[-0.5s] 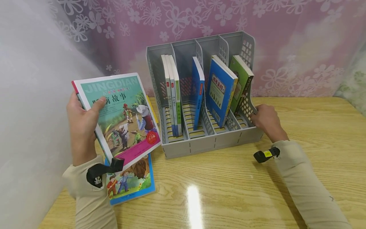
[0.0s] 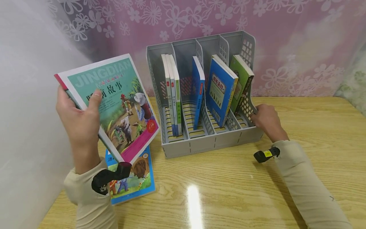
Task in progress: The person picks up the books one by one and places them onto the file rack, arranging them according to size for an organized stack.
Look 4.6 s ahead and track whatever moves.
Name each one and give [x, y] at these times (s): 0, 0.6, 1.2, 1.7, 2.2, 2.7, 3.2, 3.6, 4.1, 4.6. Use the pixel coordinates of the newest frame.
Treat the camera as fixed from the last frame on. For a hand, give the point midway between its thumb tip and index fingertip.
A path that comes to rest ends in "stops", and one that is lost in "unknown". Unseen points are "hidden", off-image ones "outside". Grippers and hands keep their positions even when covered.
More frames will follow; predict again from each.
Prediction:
teal and pink storybook: [112, 108] [130, 100] [135, 93] [140, 88] [150, 84] [158, 88] [161, 91] [165, 95] stops
left hand: [95, 83] [114, 81] [123, 81] [130, 76] [147, 68] [156, 78] [165, 85] [173, 93] [174, 104] [173, 103]

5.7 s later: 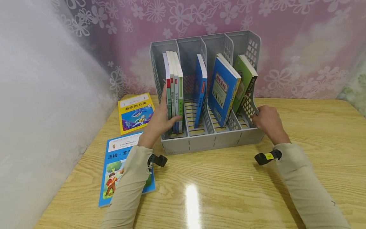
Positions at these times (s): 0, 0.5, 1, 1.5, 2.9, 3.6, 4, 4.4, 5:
yellow book with underwater cover: [137, 113] [137, 113] [137, 113] [138, 112] [141, 110] [133, 108] [130, 104] [132, 105] [137, 93]
left hand: [178, 101] [178, 102] [165, 105] [134, 113] [134, 117] [132, 114] [131, 110] [130, 109] [133, 93]

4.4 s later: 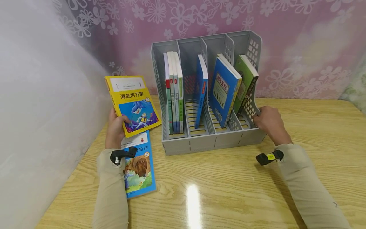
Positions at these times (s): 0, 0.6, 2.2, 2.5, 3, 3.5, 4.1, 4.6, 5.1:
yellow book with underwater cover: [133, 106] [137, 94] [173, 70] [189, 70] [193, 75] [196, 80] [198, 89] [203, 96] [198, 93]
left hand: [131, 109] [134, 93] [171, 91] [186, 90] [193, 90] [199, 92] [202, 97] [208, 106] [202, 104]

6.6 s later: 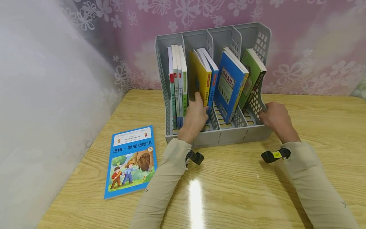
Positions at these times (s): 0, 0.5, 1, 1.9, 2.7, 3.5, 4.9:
blue Tom Sawyer book: [132, 160] [132, 160] [132, 160] [132, 160] [132, 160] [133, 160] [136, 142]
left hand: [209, 101] [205, 100] [206, 100] [209, 96] [119, 102] [132, 136] [132, 112]

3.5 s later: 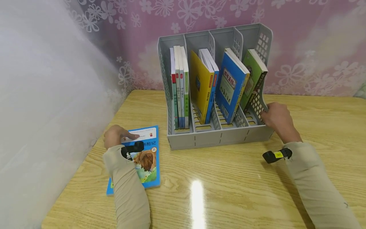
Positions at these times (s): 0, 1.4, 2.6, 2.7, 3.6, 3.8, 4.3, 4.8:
blue Tom Sawyer book: [135, 158] [138, 141] [132, 108] [131, 107] [160, 91] [171, 91] [188, 89] [186, 86]
left hand: [135, 136] [135, 112] [120, 82] [119, 80] [143, 66] [158, 68] [178, 68] [173, 67]

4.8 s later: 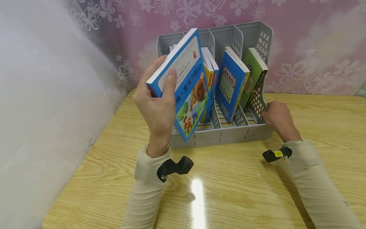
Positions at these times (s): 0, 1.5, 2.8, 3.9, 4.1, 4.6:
blue Tom Sawyer book: [184, 84] [189, 80] [205, 90] [202, 84] stops
left hand: [172, 65] [187, 74] [213, 89] [205, 104] [205, 103] [204, 99]

